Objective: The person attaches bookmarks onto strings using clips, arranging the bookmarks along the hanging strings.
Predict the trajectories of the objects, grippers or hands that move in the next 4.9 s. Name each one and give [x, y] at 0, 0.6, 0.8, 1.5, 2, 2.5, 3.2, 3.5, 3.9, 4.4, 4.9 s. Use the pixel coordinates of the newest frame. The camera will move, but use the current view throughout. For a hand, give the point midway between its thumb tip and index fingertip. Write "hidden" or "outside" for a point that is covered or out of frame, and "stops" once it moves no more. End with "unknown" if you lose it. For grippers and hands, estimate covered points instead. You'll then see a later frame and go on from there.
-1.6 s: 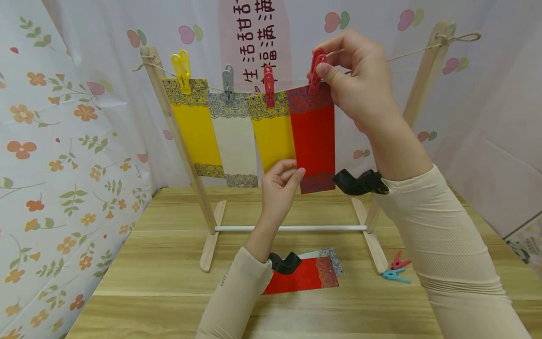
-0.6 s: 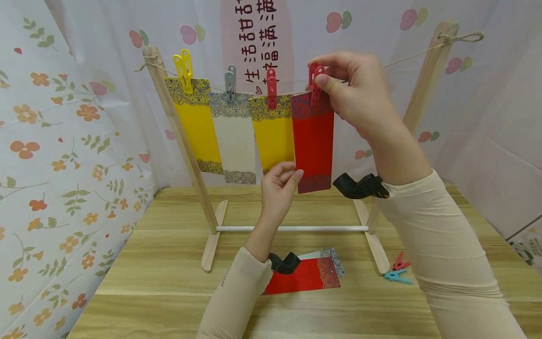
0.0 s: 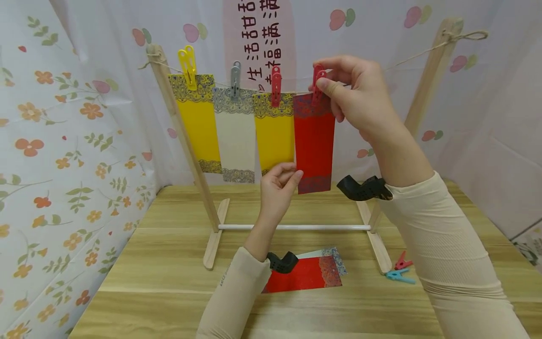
left hand: [303, 170] [301, 181] [301, 184] [298, 193] [291, 208] [283, 231] [283, 257] [282, 268] [281, 274] [271, 279] [270, 281]
right hand: [318, 73] [319, 68] [318, 68] [320, 64] [337, 71] [344, 105] [372, 163] [394, 192] [409, 210] [413, 231] [413, 252]

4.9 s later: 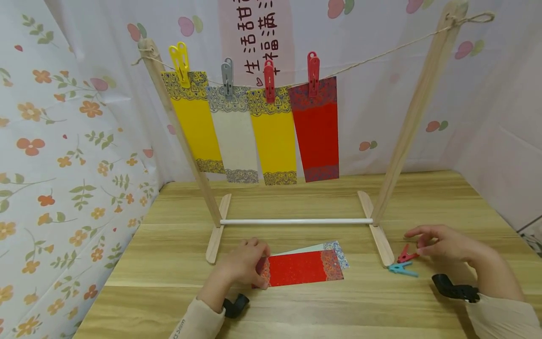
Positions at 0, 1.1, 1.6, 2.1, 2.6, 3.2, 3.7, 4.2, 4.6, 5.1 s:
red bookmark: [297, 268] [296, 266] [296, 264] [297, 263] [297, 265] [300, 253] [310, 239] [319, 228] [324, 208] [335, 194]
red clip: [406, 255] [405, 254] [401, 243] [405, 235] [403, 230] [403, 226] [405, 224] [401, 218] [396, 218] [389, 207]
left hand: [271, 275] [271, 275] [271, 272] [273, 269] [273, 273] [278, 266] [290, 255] [297, 248] [303, 233] [315, 221]
right hand: [414, 247] [415, 256] [413, 248] [411, 236] [408, 231] [409, 223] [410, 218] [406, 212] [400, 212] [393, 203]

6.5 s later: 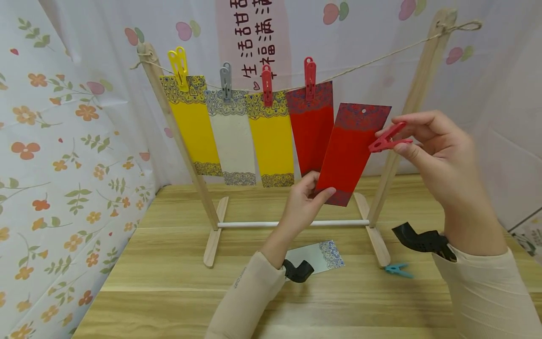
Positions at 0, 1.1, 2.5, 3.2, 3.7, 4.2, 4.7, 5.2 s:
red bookmark: [350, 153] [347, 134] [358, 133] [355, 135] [354, 136] [354, 136] [352, 140] [349, 141]
red clip: [388, 139] [376, 77] [369, 50] [371, 58] [368, 64] [362, 71] stops
left hand: [337, 186] [344, 171] [359, 169] [354, 171] [352, 171] [353, 172] [350, 173] [344, 175]
right hand: [399, 132] [385, 68] [374, 25] [374, 40] [369, 47] [363, 57] [364, 63] [365, 65]

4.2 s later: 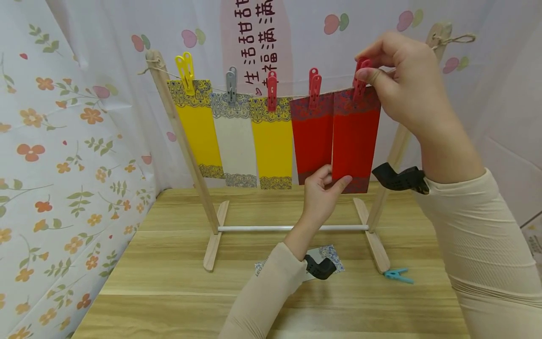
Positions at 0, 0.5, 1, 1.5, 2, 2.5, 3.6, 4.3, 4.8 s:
pale green bookmark with blue patterned ends: [313, 256] [313, 256] [313, 256] [313, 256] [313, 256] [313, 256] [313, 256] [301, 260] [297, 261]
left hand: [353, 175] [351, 176] [345, 179] [338, 191] [322, 207] [298, 227] [288, 266] [286, 273] [283, 274]
right hand: [363, 64] [364, 69] [365, 71] [365, 70] [370, 69] [387, 88] [415, 214] [409, 265] [408, 280]

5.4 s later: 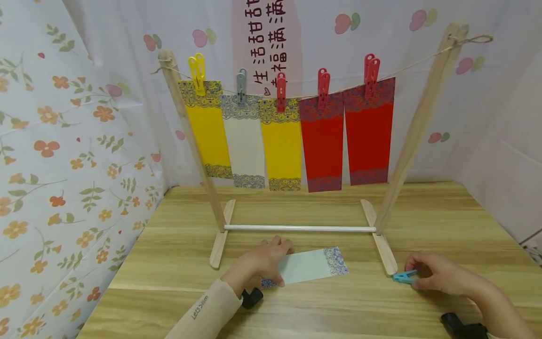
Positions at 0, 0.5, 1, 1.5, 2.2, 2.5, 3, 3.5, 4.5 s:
pale green bookmark with blue patterned ends: [303, 266] [303, 263] [303, 264] [305, 266] [311, 255] [323, 246] [342, 221] [358, 200] [385, 167]
light blue clip: [405, 277] [405, 274] [407, 263] [408, 256] [402, 244] [405, 235] [411, 205] [421, 164] [429, 116]
left hand: [292, 271] [291, 270] [290, 268] [289, 265] [293, 258] [301, 252] [321, 235] [340, 221] [366, 194]
right hand: [414, 279] [412, 277] [410, 265] [408, 249] [404, 237] [407, 230] [416, 202] [430, 157] [440, 106]

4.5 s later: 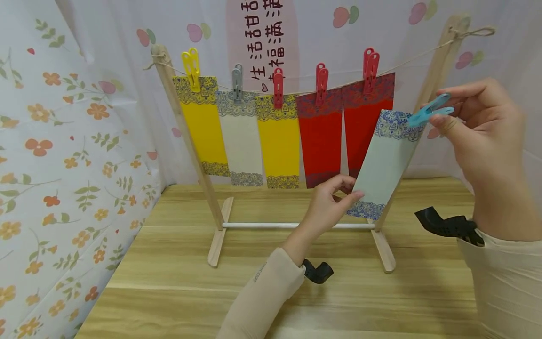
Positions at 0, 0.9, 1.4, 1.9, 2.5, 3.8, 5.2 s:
pale green bookmark with blue patterned ends: [384, 165] [403, 135] [414, 135] [411, 133] [410, 127] [406, 126] [412, 115]
light blue clip: [429, 112] [439, 52] [442, 36] [439, 39] [435, 42] [424, 60] [417, 48]
left hand: [365, 192] [387, 173] [392, 169] [390, 166] [391, 161] [386, 159] [382, 175]
right hand: [440, 102] [452, 30] [455, 10] unknown

